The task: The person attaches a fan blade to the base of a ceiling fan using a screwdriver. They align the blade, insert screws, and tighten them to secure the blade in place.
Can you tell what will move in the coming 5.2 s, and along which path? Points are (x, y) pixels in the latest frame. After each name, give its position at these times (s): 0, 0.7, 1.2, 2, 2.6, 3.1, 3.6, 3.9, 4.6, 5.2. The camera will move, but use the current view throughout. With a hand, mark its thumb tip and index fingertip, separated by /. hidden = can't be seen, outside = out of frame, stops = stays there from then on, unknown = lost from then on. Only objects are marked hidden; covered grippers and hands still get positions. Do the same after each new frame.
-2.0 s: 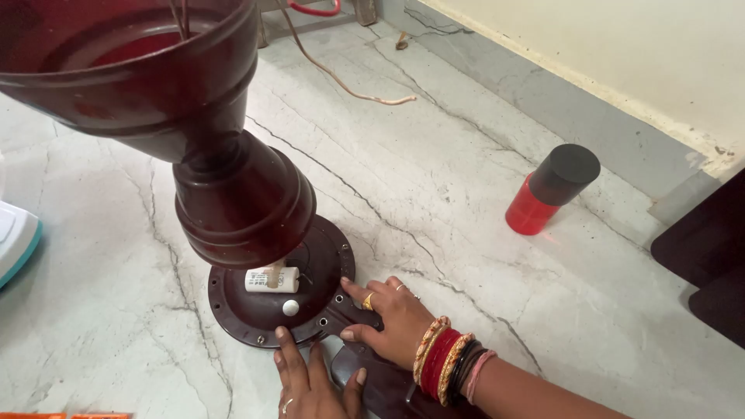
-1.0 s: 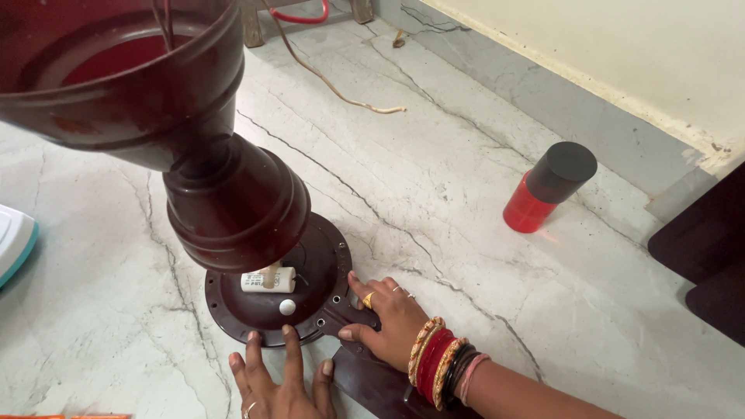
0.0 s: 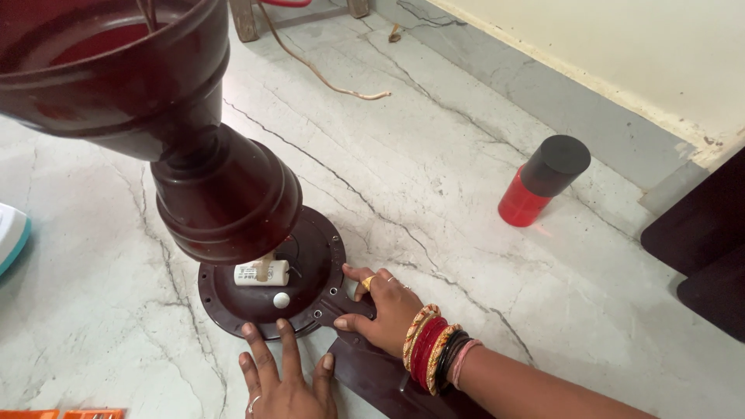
dark brown fan blade: (387, 385) (386, 385) (388, 383) (383, 380) (385, 383) (379, 388) (398, 382) (404, 385) (411, 376) (406, 380)
left hand: (328, 357)/(282, 320) (339, 355)/(286, 322) (339, 356)/(286, 324) (339, 357)/(280, 318) (340, 356)/(282, 317) (338, 357)/(281, 315) (346, 359)/(295, 322) (361, 370)/(292, 319) (354, 360)/(299, 312) (349, 354)/(292, 318)
right hand: (337, 325)/(348, 270) (339, 323)/(349, 268) (341, 321)/(348, 269) (337, 320)/(348, 273) (336, 323)/(343, 267) (330, 333)/(345, 268) (336, 312)/(343, 258) (343, 322)/(343, 259) (345, 305)/(343, 252) (347, 311)/(347, 257)

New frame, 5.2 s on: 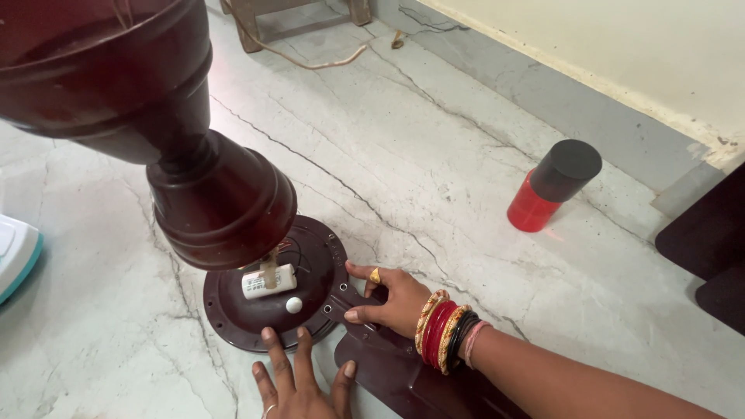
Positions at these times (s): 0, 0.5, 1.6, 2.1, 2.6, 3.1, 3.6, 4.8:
left hand: (352, 362)/(296, 326) (345, 357)/(294, 327) (336, 357)/(284, 331) (343, 358)/(290, 328) stops

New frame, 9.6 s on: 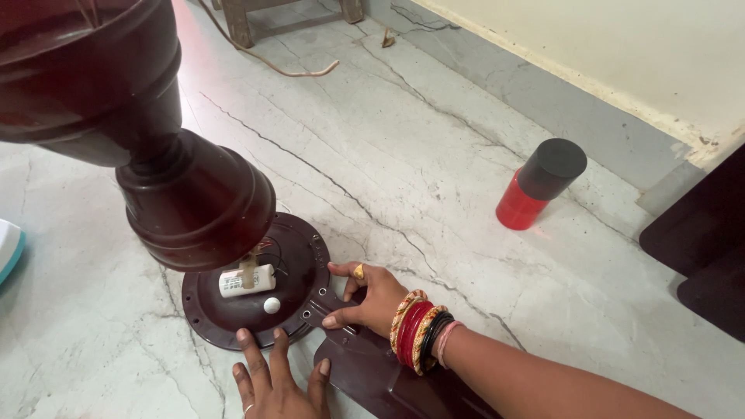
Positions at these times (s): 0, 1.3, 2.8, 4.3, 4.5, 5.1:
left hand: (327, 361)/(274, 328) (323, 356)/(272, 329) (300, 362)/(260, 338) (311, 360)/(267, 332) stops

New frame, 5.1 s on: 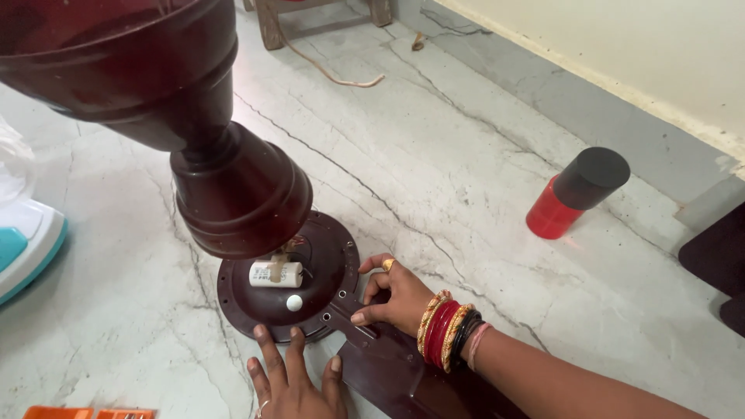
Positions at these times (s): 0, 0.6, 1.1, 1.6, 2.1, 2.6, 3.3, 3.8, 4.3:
left hand: (336, 362)/(292, 330) (342, 357)/(296, 325) (346, 357)/(298, 326) (345, 357)/(295, 323) (350, 359)/(299, 323) stops

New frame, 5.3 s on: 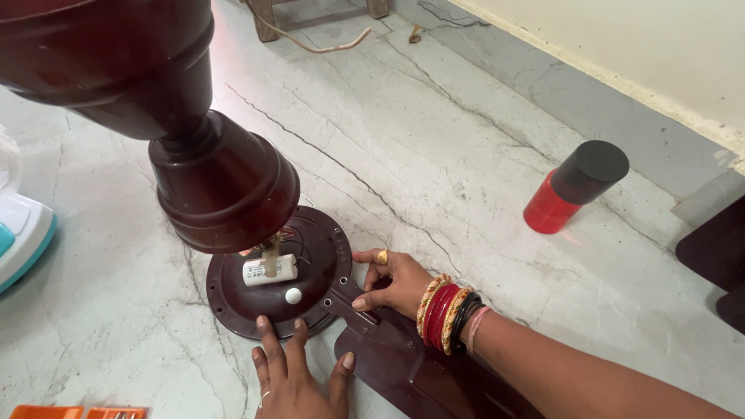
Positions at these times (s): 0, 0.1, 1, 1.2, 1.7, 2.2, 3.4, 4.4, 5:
dark brown fan blade: (427, 382) (431, 383) (425, 386) (425, 386) (428, 386) (433, 389) (430, 384) (460, 374) (460, 374)
green-handled screwdriver: hidden hidden hidden hidden hidden hidden hidden (237, 418) (251, 412)
left hand: (351, 358)/(297, 320) (350, 356)/(296, 318) (341, 355)/(294, 319) (341, 354)/(293, 319) (344, 357)/(292, 318) (361, 368)/(312, 314) (356, 361)/(303, 311) outside/(226, 414) (210, 384)/(178, 350)
right hand: (358, 307)/(354, 257) (358, 308)/(356, 258) (356, 308)/(354, 258) (355, 311)/(352, 258) (356, 310)/(351, 254) (357, 309)/(340, 258) (354, 316)/(336, 268) outside outside

